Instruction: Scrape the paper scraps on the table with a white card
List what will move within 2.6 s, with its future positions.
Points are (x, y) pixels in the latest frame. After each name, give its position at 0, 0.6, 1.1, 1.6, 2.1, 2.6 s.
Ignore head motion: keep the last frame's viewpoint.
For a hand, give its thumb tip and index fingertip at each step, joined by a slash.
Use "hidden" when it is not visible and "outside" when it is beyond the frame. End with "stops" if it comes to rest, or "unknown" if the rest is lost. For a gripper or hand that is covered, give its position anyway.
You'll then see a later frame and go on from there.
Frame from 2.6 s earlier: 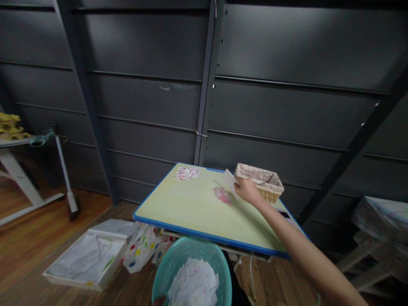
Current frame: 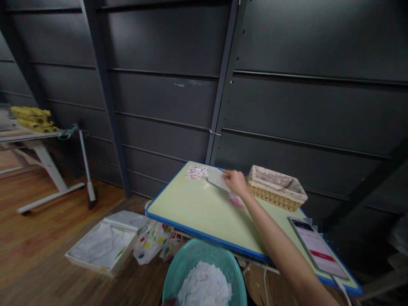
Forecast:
white card: (217, 178) (211, 184) (207, 187) (204, 193) (206, 198) (199, 208)
teal plastic basket of paper scraps: hidden hidden (199, 284) (189, 278) (190, 273) (187, 272)
small white paper scrap: (207, 186) (207, 186) (207, 186) (207, 186) (202, 208) hidden
right hand: (225, 177)/(222, 175) (220, 187)/(216, 182) (217, 189)/(212, 184) (215, 192)/(210, 189) (214, 195)/(211, 193) (208, 203)/(204, 199)

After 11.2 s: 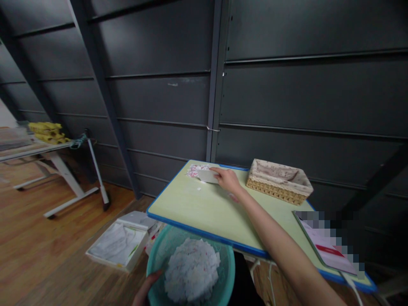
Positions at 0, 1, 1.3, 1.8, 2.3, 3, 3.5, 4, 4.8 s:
white card: (208, 176) (201, 182) (204, 183) (203, 185) (197, 190) (210, 200) (206, 220) (215, 183) (222, 184)
small white paper scrap: (198, 189) (198, 189) (198, 189) (198, 189) (198, 189) (198, 189) (195, 219) hidden hidden
small white paper scrap: hidden hidden hidden hidden hidden (202, 183) (202, 183) (205, 187) (209, 193)
right hand: (217, 177)/(210, 169) (213, 181)/(204, 173) (214, 181)/(207, 173) (213, 184)/(206, 176) (208, 190)/(201, 182) (222, 204)/(216, 196) (223, 226)/(214, 223) (225, 187)/(221, 178) (231, 179)/(229, 172)

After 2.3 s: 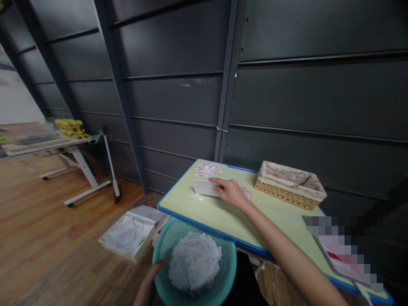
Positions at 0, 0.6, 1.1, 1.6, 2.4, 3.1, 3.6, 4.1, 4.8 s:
white card: (205, 188) (218, 198) (214, 217) (223, 183) (230, 184) (225, 184) stops
teal plastic basket of paper scraps: (194, 262) (195, 264) (198, 265) (199, 264) (201, 269) stops
small white paper scrap: (200, 198) (200, 198) (203, 217) hidden hidden hidden hidden hidden hidden
small white paper scrap: hidden (211, 181) (211, 181) (214, 186) (217, 192) (211, 194) (209, 192) (213, 192) (213, 191)
left hand: (169, 258)/(174, 251) (170, 260)/(172, 254) (173, 259)/(177, 253) (174, 262)/(176, 255) (176, 261)/(178, 258) stops
right hand: (217, 188)/(210, 180) (230, 203)/(224, 195) (231, 224)/(222, 221) (234, 187)/(229, 178) (239, 180)/(238, 172) (236, 182)/(233, 175) (234, 184)/(231, 177) (238, 182)/(235, 176) (238, 181)/(236, 177)

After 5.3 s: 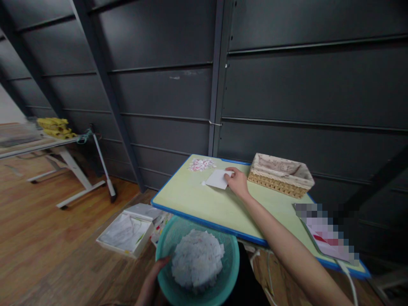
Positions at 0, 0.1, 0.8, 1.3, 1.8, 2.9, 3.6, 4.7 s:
white card: (217, 178) (217, 179) (221, 180) (219, 186) (221, 186) (219, 185) (220, 189) (216, 179)
small white paper scrap: hidden hidden (208, 191) (205, 199) (205, 201) (205, 201) (205, 201) hidden
right hand: (227, 176)/(225, 170) (226, 176)/(224, 170) (230, 176)/(227, 171) (227, 179)/(224, 175) (227, 182)/(224, 177) (225, 182)/(224, 175) (228, 189)/(231, 184) (223, 177)/(222, 174)

